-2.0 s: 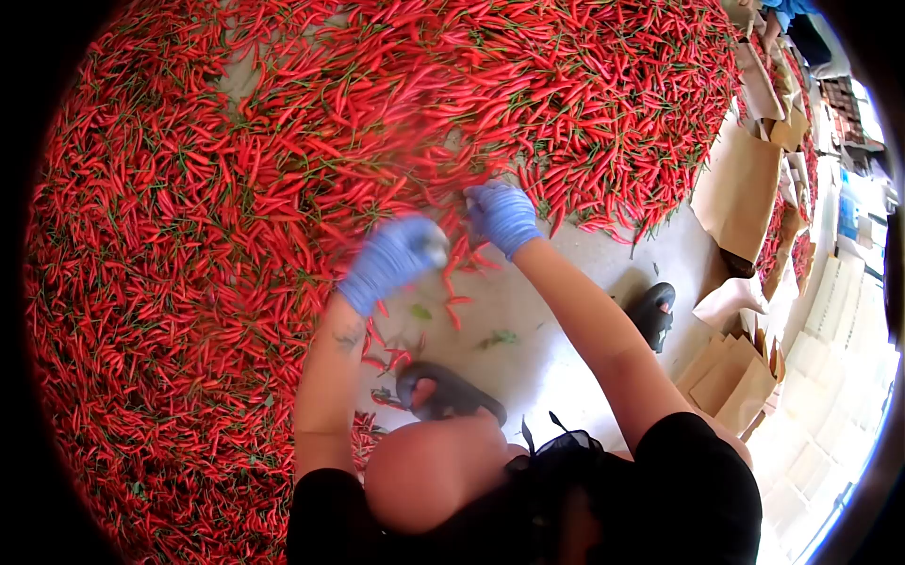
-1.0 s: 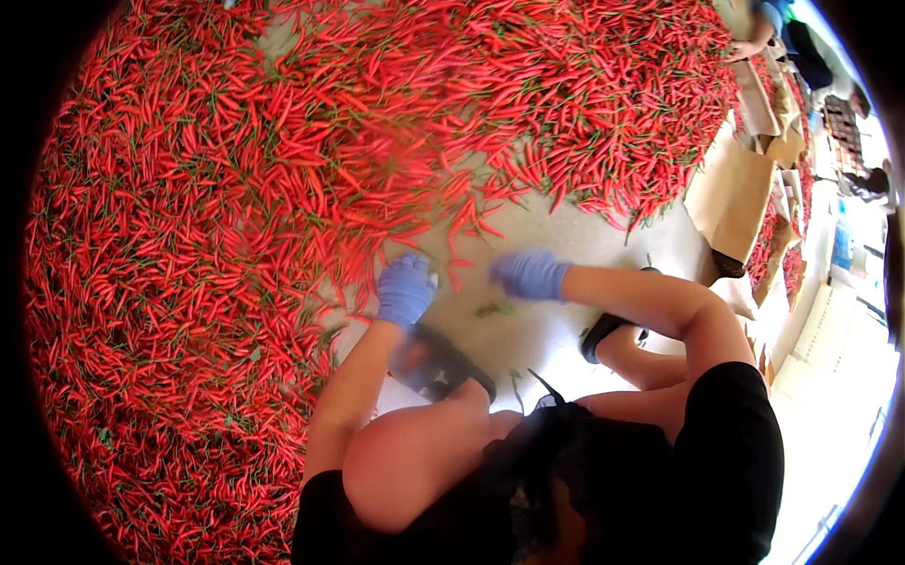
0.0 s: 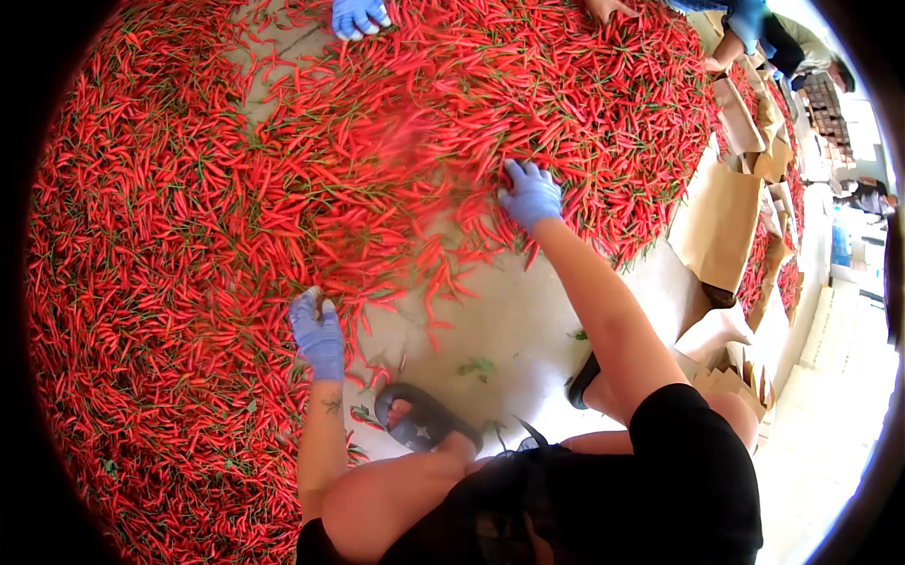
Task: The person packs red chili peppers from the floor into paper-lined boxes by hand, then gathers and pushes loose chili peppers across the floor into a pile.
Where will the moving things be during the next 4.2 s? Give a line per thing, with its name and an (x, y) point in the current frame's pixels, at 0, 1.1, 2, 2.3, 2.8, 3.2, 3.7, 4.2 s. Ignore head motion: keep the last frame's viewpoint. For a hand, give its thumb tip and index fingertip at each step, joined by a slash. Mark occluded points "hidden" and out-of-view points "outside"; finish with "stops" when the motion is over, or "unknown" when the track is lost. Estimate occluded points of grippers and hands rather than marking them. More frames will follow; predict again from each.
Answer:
left hand: (324, 304)/(314, 291) (307, 305)/(297, 292) (341, 239)/(306, 223) (344, 242)/(314, 225) (317, 232)/(286, 224) (323, 227)/(291, 222) (483, 176)/(442, 164) (423, 244)/(406, 221)
right hand: (509, 192)/(513, 164) (519, 192)/(527, 200) (568, 224)/(556, 214) (477, 209)/(478, 196) (502, 272)/(498, 267) (468, 201)/(466, 195) (542, 291)/(540, 289) (513, 152)/(514, 145)

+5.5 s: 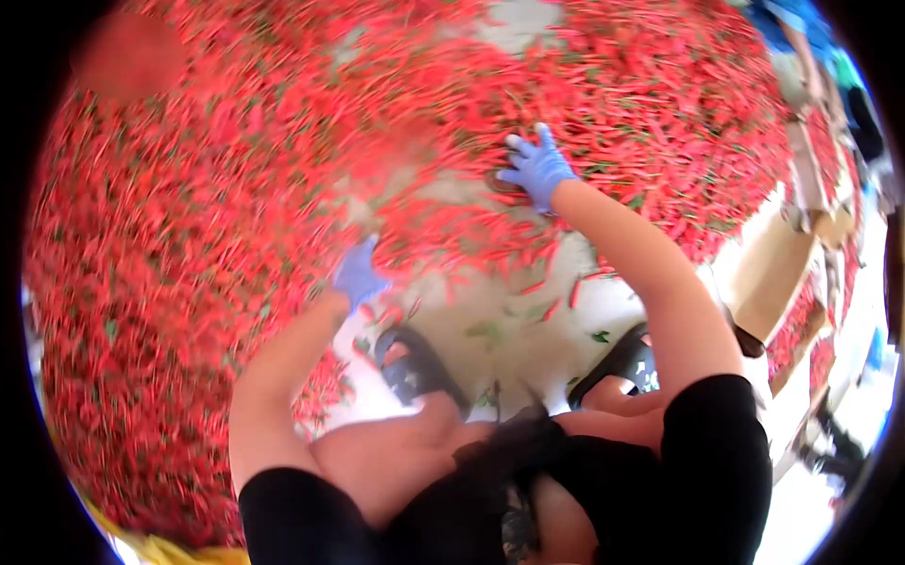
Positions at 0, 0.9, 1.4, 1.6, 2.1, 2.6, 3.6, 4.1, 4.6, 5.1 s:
large bunch of red chili peppers: hidden hidden hidden hidden (680, 144) (677, 148) (844, 266) (808, 310) (801, 305) (801, 305)
left hand: (390, 283)/(372, 237) (630, 136)/(614, 121) (654, 116)/(627, 100) (674, 111)/(637, 101) (679, 118)/(639, 104) (706, 133)/(676, 120) (862, 290)/(860, 268) (816, 315)/(816, 298) (770, 352)/(771, 332) (738, 299)/(739, 292)
right hand: (537, 202)/(504, 177) (746, 151)/(750, 153) (726, 126)/(732, 113) (705, 133)/(710, 112) (732, 140)/(736, 137) (711, 132)/(718, 133) (856, 299)/(859, 295) (814, 327)/(815, 324) (794, 331)/(805, 323) (789, 263)/(785, 261)

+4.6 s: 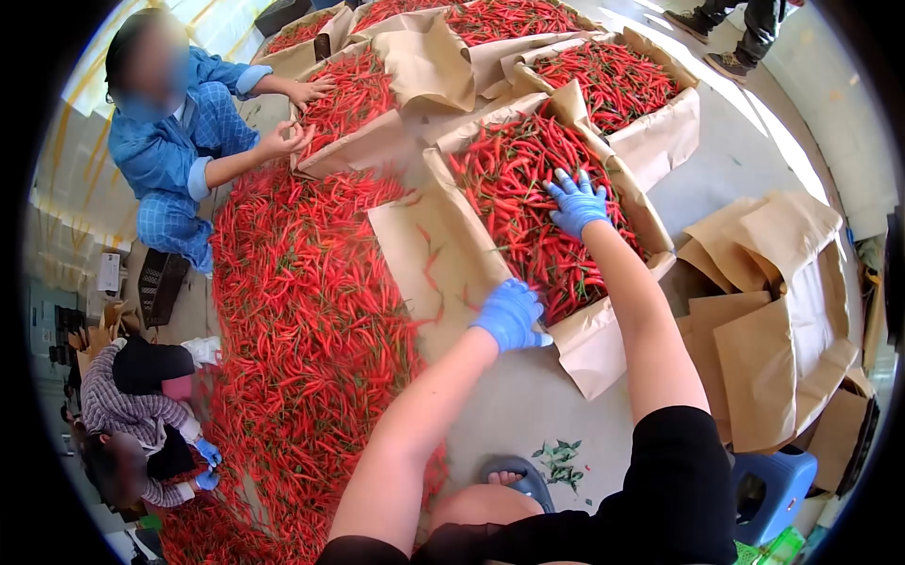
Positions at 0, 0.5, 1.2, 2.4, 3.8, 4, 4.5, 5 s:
left hand: (548, 338)/(529, 312) (467, 381)/(464, 369) (455, 374)/(431, 359) (291, 483)/(285, 486) (357, 470)/(345, 460) (354, 489)/(349, 484) (302, 531)/(297, 528) (355, 487)/(350, 482)
right hand: (555, 213)/(549, 181) (432, 277)/(436, 269) (454, 335)/(455, 331) (343, 366)/(335, 362) (303, 392)/(302, 385) (314, 399)/(303, 393) (331, 469)/(330, 466) (332, 458)/(329, 452)

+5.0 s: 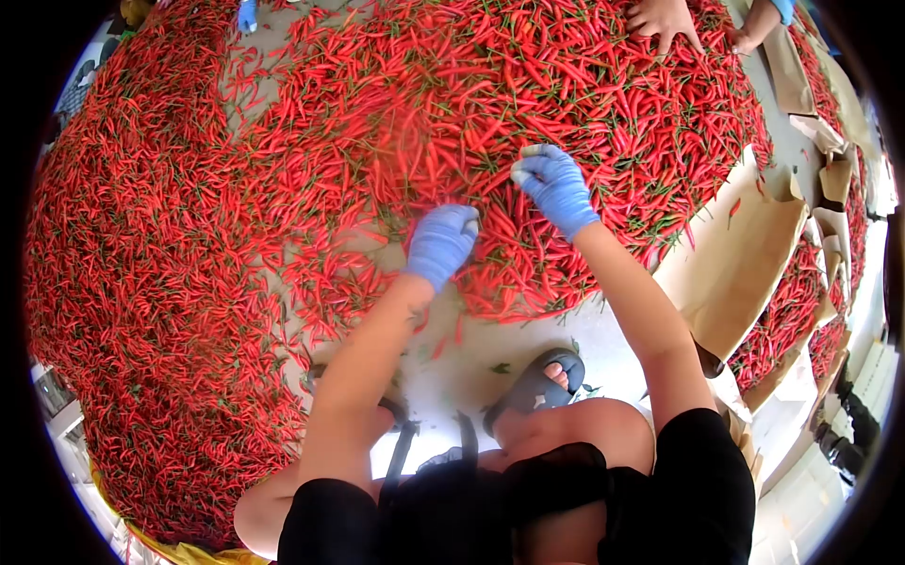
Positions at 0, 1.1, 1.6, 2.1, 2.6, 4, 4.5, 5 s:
left hand: (470, 223)/(471, 211) (402, 332)/(432, 323) (451, 250)/(435, 228) (383, 232)/(375, 214) (456, 295)/(461, 279) (344, 241)/(326, 202) (349, 312)/(341, 302) (362, 333)/(357, 321)
right hand: (516, 177)/(518, 169) (562, 207)/(562, 201) (562, 178)/(557, 175) (491, 308)/(478, 295) (646, 113)/(648, 90) (462, 339)/(448, 329) (388, 291)/(391, 288) (358, 286)/(361, 283)

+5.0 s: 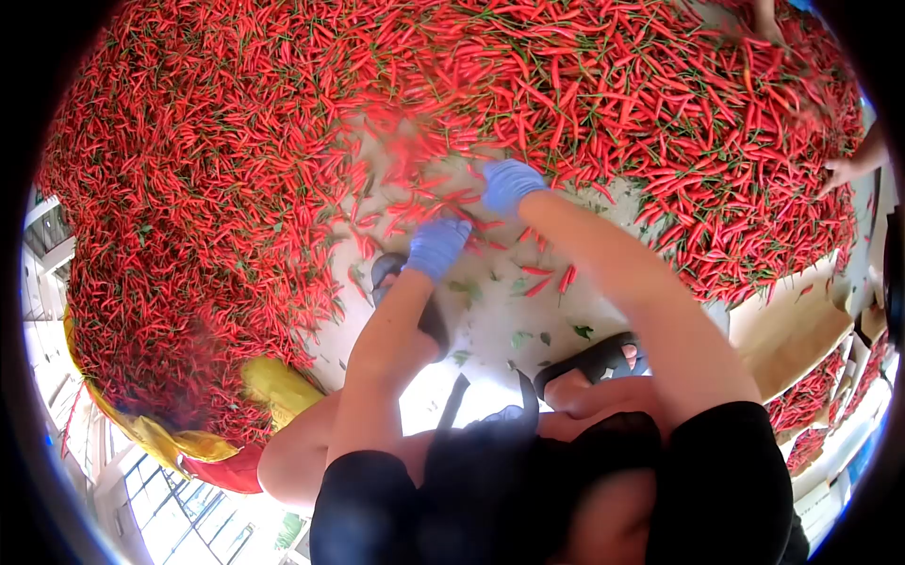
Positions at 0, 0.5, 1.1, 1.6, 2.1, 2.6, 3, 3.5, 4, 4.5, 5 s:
handful of red chili peppers: hidden hidden hidden hidden hidden hidden hidden hidden hidden (425, 198) (417, 175)
left hand: (460, 241)/(458, 227) (663, 267)/(667, 249) (693, 252)/(701, 244) (722, 86)/(724, 84) (650, 173)/(653, 148) (627, 248)/(639, 247) (608, 233)/(628, 230) (466, 200)/(482, 184) (427, 232)/(432, 218) (420, 236)/(428, 199) (405, 188)/(416, 162)
right hand: (490, 192)/(492, 189) (692, 273)/(681, 255) (753, 424)/(749, 417) (653, 436)/(646, 438) (699, 388)/(690, 381) outside (493, 520)/(484, 513) (584, 288)/(607, 260) (551, 247)/(558, 226) (737, 171)/(775, 174) (469, 212)/(470, 199)

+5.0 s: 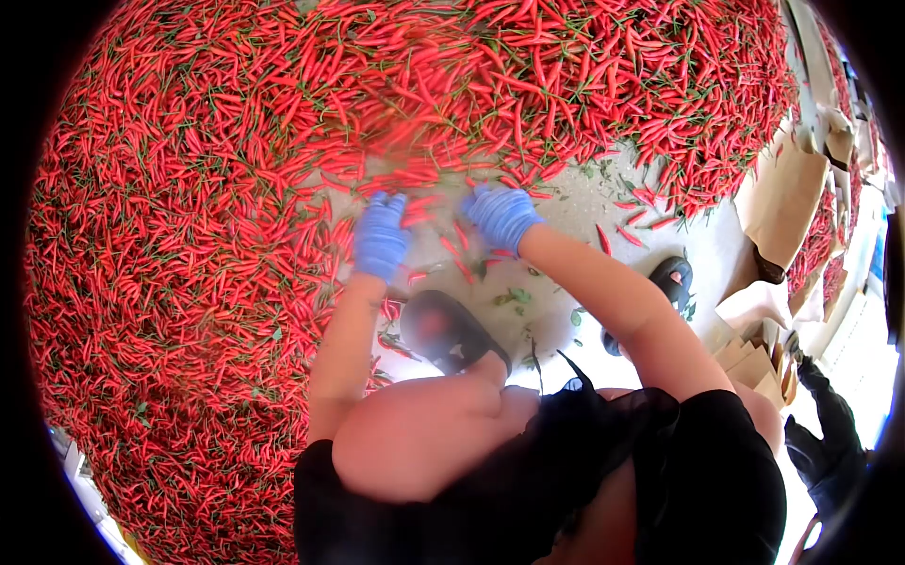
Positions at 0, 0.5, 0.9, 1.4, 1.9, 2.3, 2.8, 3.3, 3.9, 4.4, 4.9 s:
handful of red chili peppers: (407, 209) (553, 43) hidden hidden hidden hidden hidden hidden hidden hidden hidden
handful of red chili peppers: hidden hidden (387, 170) (459, 90) hidden hidden hidden hidden hidden hidden hidden
left hand: (400, 229)/(399, 196) (476, 94)/(449, 11) (405, 200)/(393, 156) (452, 107)/(436, 91) (443, 121)/(459, 68) (372, 151)/(373, 119) (497, 168)/(514, 151) (415, 122)/(405, 100) (529, 200)/(536, 186) (503, 203)/(511, 189) (506, 230)/(515, 217)
right hand: (484, 222)/(477, 208) (692, 102)/(689, 105) (521, 222)/(513, 205) (700, 52)/(702, 46) (536, 115)/(511, 72) (686, 56)/(698, 34) (492, 82)/(510, 77) (531, 139)/(525, 121) (580, 115)/(565, 73) (755, 69)/(742, 28) (506, 154)/(493, 113)

